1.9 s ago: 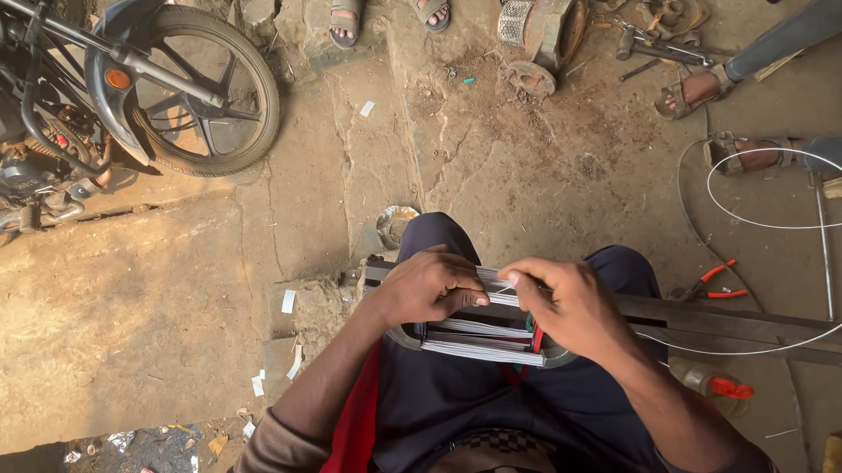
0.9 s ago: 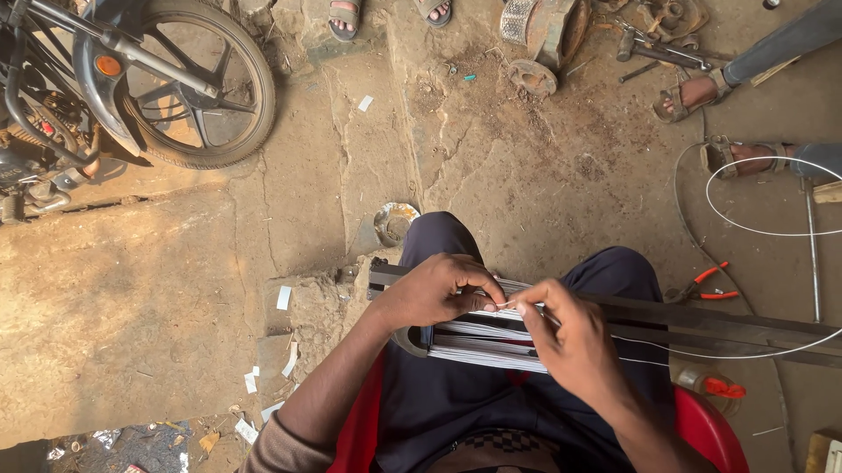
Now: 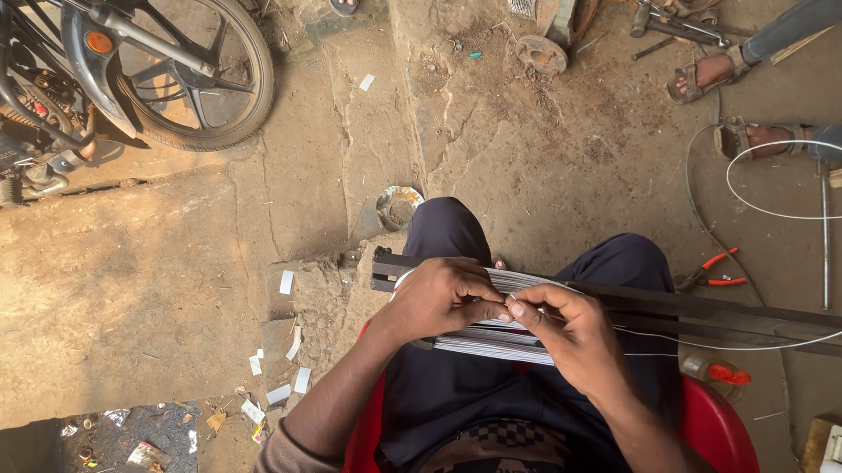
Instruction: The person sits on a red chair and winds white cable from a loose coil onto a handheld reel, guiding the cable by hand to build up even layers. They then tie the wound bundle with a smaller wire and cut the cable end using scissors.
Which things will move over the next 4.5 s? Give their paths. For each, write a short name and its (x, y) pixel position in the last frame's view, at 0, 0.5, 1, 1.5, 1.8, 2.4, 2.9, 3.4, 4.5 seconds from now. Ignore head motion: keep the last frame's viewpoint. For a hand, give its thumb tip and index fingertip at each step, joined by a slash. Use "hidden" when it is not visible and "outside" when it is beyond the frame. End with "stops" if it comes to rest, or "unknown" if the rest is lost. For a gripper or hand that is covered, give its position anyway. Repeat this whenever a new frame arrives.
reel of white cable on a black metal bar: (489, 322) (508, 317) (506, 312) (511, 318) (506, 321) (491, 319) stops
thin tie wire: (508, 309) (506, 339) (504, 312) (508, 339) (511, 345) (502, 320) (499, 306) (505, 340) (500, 294)
loose white cable: (737, 348) (739, 353) (750, 322) (752, 372) (739, 325) (730, 296) (746, 291) (740, 283) (756, 283)
left hand: (504, 320)/(501, 307) (502, 319)/(502, 313) (496, 272)/(496, 275) (504, 318)/(505, 308) (505, 340)/(502, 328) (478, 345)/(489, 334) (477, 347)/(495, 339) (473, 342)/(490, 339) (501, 333)/(522, 315)
right hand: (519, 309)/(515, 309) (526, 363)/(517, 376) (504, 365)/(528, 383) (498, 384)/(506, 342) (581, 355)/(594, 316) (508, 303)/(506, 295) (505, 287)/(499, 292) (482, 285)/(500, 299) (497, 250)/(488, 271)

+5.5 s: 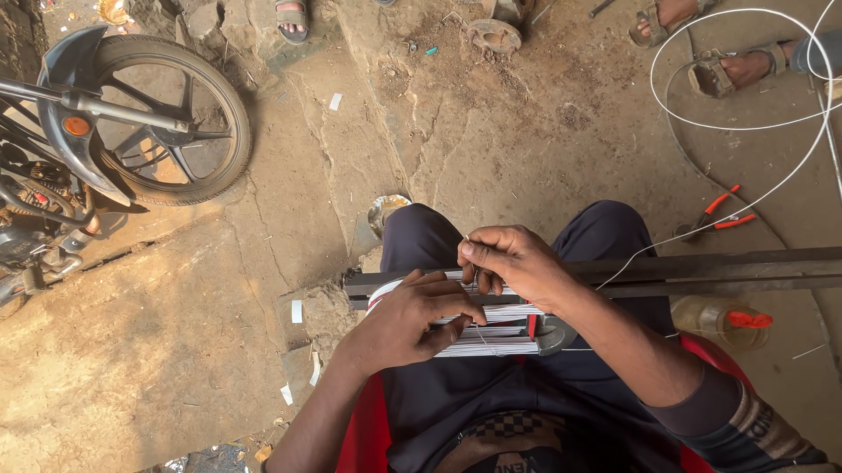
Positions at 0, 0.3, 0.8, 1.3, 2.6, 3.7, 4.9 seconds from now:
thin tie wire: (474, 292) (473, 293) (471, 296) (480, 315) (477, 320) (473, 321) (485, 331)
loose white cable: (737, 213) (738, 236) (755, 205) (754, 199) (711, 176) (721, 211) (725, 217)
left hand: (457, 339)/(477, 322) (462, 333)/(478, 317) (452, 339)/(477, 326) (465, 339)/(458, 315) (460, 312)/(464, 299) (463, 316)/(465, 298) (462, 321)/(463, 305)
right hand: (467, 246)/(462, 267) (467, 246)/(462, 266) (463, 248)/(458, 266) (462, 248)/(456, 263) (476, 321)/(481, 300) (476, 310)/(484, 303) (514, 345)/(506, 337)

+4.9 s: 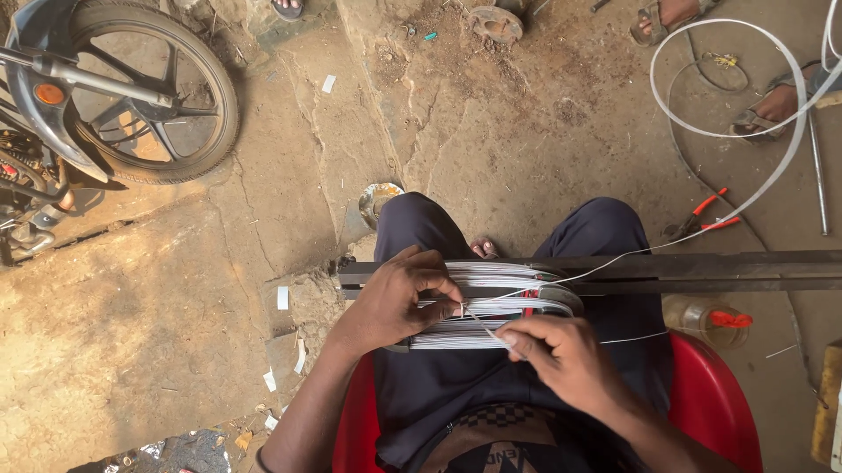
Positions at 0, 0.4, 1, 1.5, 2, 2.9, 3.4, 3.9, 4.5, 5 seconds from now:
reel of white cable on a black metal bar: (480, 306) (481, 306) (475, 305) (474, 303) (463, 313) (409, 307) (465, 316) (477, 313) (446, 332) (446, 332)
orange-handled scissors: (728, 319) (728, 319) (728, 319) (728, 319) (728, 319) (681, 322) (769, 352) (792, 217) (492, 211) (484, 242)
thin tie wire: (482, 325) (480, 328) (483, 284) (492, 273) (471, 285) (471, 301) (471, 309) stops
loose white cable: (724, 219) (688, 174) (696, 168) (727, 213) (792, 219) (767, 191) stops
left hand: (456, 313)/(458, 298) (459, 312)/(458, 297) (450, 329)/(452, 309) (440, 333)/(429, 318) (470, 287)/(468, 264) (357, 268)/(355, 265) (451, 280)/(441, 279) (494, 265)/(513, 242) (451, 265)/(490, 162) (499, 266)/(531, 259)
right hand: (506, 339)/(498, 330) (481, 357)/(481, 349) (513, 259)/(510, 262) (537, 230)/(535, 247) (504, 235)/(496, 245) (688, 327)/(711, 302) (718, 315)/(738, 312) outside (526, 253)/(522, 225) (531, 307)/(496, 272)

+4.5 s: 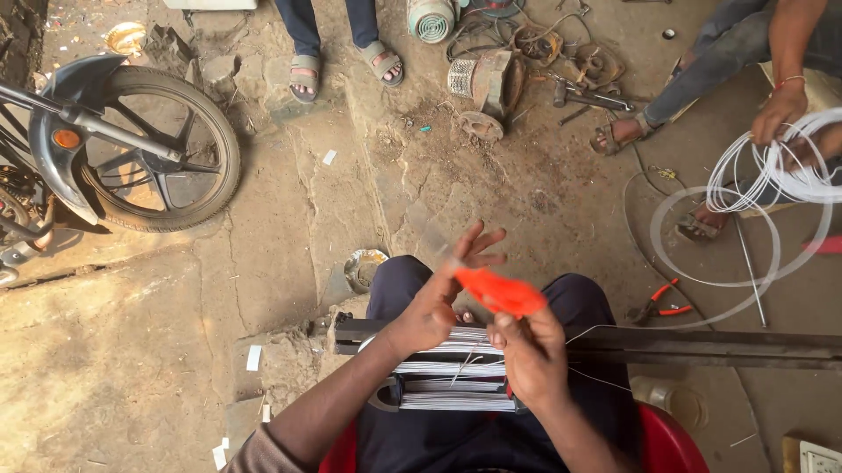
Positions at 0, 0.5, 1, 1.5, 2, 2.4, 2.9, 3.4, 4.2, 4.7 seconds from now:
reel of white cable on a black metal bar: (454, 371) (454, 371) (454, 371) (462, 367) (460, 367) (461, 367) (448, 366) (430, 374) (439, 364) (455, 358)
orange-handled scissors: (476, 279) (470, 305) (470, 320) (614, 341) (644, 396) (605, 411) (620, 441) (552, 373) (512, 378) (501, 378)
loose white cable: (737, 305) (737, 305) (737, 305) (691, 294) (659, 250) (679, 286) (628, 248) (626, 268) (612, 243) (608, 247)
left hand: (444, 319)/(480, 233) (486, 323)/(513, 322) (487, 370)/(501, 363) (504, 342)/(480, 337) (494, 343)/(461, 335) (492, 347)/(486, 339) (496, 342)/(502, 316) (506, 335)/(491, 323) (485, 339)/(477, 336) (464, 342)/(454, 337)
right hand: (508, 317)/(504, 291) (512, 368)/(479, 334) (515, 364)/(464, 391) (571, 410)/(569, 402) (620, 463)/(622, 421) outside/(619, 451) outside (567, 425)/(585, 386) (522, 432)/(551, 389) (511, 437)/(543, 398)

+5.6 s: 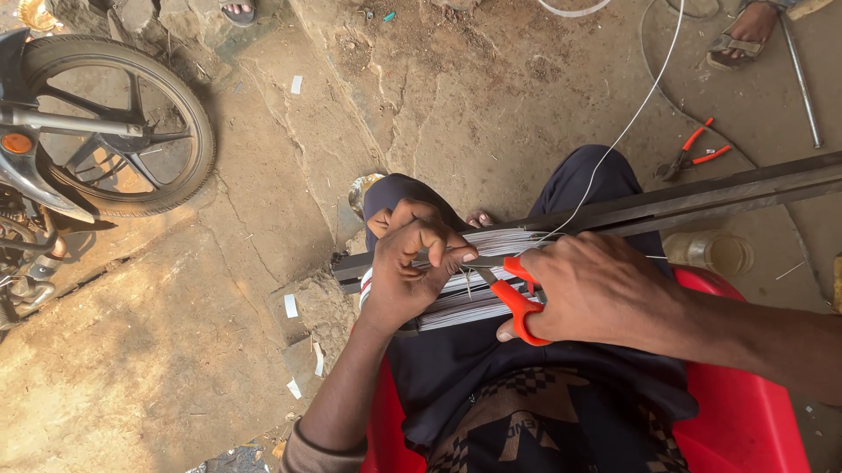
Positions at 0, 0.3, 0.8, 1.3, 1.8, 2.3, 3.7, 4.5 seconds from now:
reel of white cable on a black metal bar: (463, 280) (468, 281) (477, 291) (486, 315) (490, 321) (467, 321) (462, 299) (474, 302)
orange-handled scissors: (507, 279) (629, 306) (642, 338) (657, 374) (674, 413) stops
loose white cable: (642, 105) (648, 112) (695, 110) (695, 110) (693, 163) (645, 139) (632, 195) (641, 143)
left hand: (470, 254)/(437, 261) (453, 253)/(426, 262) (453, 267)/(433, 263) (492, 357)/(468, 354) (522, 370)/(519, 338) (542, 350)/(539, 312) (503, 312)/(513, 290) (522, 311)/(521, 293)
right hand: (505, 339)/(548, 282) (618, 362)/(632, 291) (632, 404)/(642, 331) (519, 369)/(507, 327) (634, 348)/(617, 338) (559, 338)/(560, 333) (570, 314)/(576, 306) (573, 313)/(584, 305)

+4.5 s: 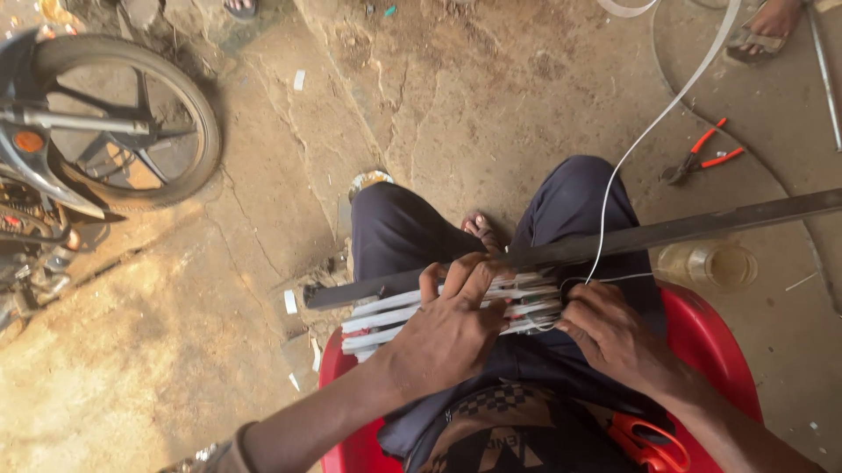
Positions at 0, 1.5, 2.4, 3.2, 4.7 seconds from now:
loose white cable: (625, 158) (540, 192) stops
left hand: (497, 327)/(498, 308) (450, 345)/(439, 322) (459, 339)/(450, 321) (456, 340)/(454, 325) (453, 346)/(454, 339)
right hand: (557, 325)/(568, 318) (506, 335)/(495, 317) (518, 319)/(500, 302) (492, 317)/(477, 302) (482, 305)/(481, 296)

